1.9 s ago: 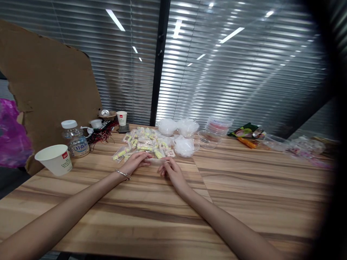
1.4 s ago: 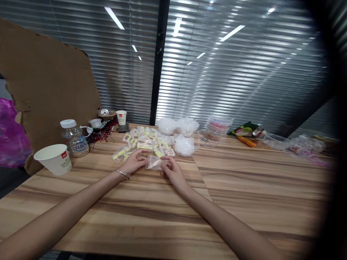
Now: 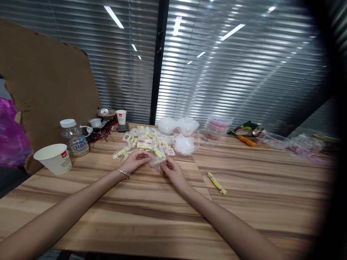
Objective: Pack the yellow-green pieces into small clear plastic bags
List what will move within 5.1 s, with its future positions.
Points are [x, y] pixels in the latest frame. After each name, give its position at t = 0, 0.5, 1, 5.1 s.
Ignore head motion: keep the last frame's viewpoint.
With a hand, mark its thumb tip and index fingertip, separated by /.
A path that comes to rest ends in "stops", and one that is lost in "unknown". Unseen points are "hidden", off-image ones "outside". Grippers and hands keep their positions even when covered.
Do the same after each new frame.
right hand: [161, 164]/[163, 165] [164, 166]/[165, 168] [206, 175]/[202, 170] unknown

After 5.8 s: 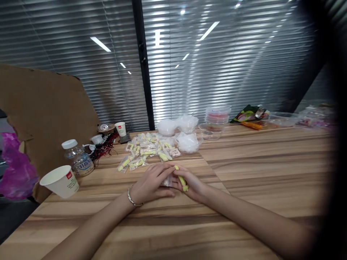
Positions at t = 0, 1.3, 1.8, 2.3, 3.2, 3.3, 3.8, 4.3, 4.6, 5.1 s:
small clear plastic bag: [168, 181] [164, 174] [162, 176] stops
yellow-green piece: [182, 179] [168, 172] [165, 175] [165, 175] [165, 176] [166, 176] [164, 178] [165, 177] stops
left hand: [174, 196]/[177, 169] [169, 179]/[168, 161] [169, 178]/[168, 163] [169, 180]/[168, 164] [169, 181]/[170, 164] stops
right hand: [172, 174]/[168, 165] [169, 174]/[169, 172] [169, 174]/[165, 173] [170, 177]/[165, 174] [169, 175]/[168, 173] [169, 175]/[168, 173] [168, 177]/[168, 173] [170, 175]/[167, 176] [171, 175]/[167, 174] [170, 175]/[168, 171]

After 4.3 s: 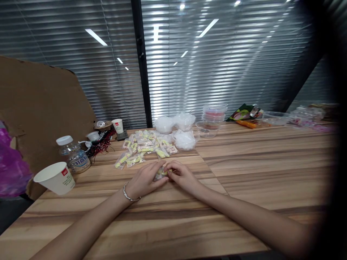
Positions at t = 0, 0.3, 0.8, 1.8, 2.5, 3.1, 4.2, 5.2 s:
right hand: [168, 172]/[165, 173] [168, 171]/[164, 171] [167, 172]/[165, 167] [166, 172]/[166, 166] [170, 166]/[169, 162] [165, 173]/[165, 166] [164, 175]/[164, 169] [164, 175]/[164, 169]

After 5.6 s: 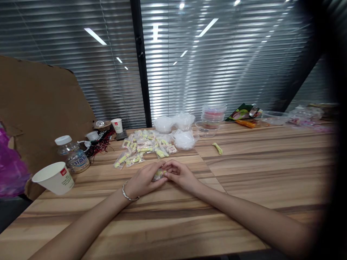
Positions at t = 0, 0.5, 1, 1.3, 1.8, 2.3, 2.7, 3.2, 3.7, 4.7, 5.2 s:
yellow-green piece: [160, 174] [160, 174] [161, 174] [161, 174] [161, 174] [161, 172] [162, 171] [162, 171] [164, 167] hidden hidden
right hand: [164, 174]/[164, 169] [163, 176]/[164, 170] [165, 175]/[164, 170] [164, 176]/[164, 170] [164, 176]/[163, 171] [165, 171]/[164, 167] [166, 170]/[164, 166] [167, 169]/[165, 166] [171, 163]/[169, 161] [166, 170]/[165, 166] [165, 171]/[165, 168]

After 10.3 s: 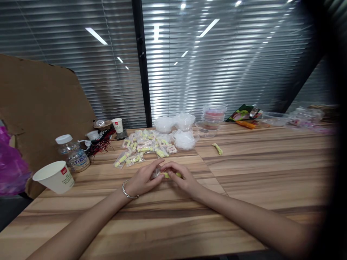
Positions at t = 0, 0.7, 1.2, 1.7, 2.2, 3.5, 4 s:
small clear plastic bag: [156, 173] [156, 174] [156, 173] [156, 171] [157, 172] [162, 166] [162, 160]
yellow-green piece: [171, 175] [167, 170] [165, 171] [162, 171] hidden [163, 166] [166, 160]
left hand: [162, 177]/[164, 161] [162, 177]/[165, 161] [162, 176]/[164, 161] [161, 175]/[164, 161] [162, 175]/[164, 162] [161, 175]/[164, 158] [156, 160]/[153, 153]
right hand: [167, 172]/[162, 171] [166, 172]/[162, 167] [167, 171]/[163, 171] [167, 172]/[160, 169] [165, 174]/[162, 174] [169, 165]/[170, 163] [175, 158]/[175, 155]

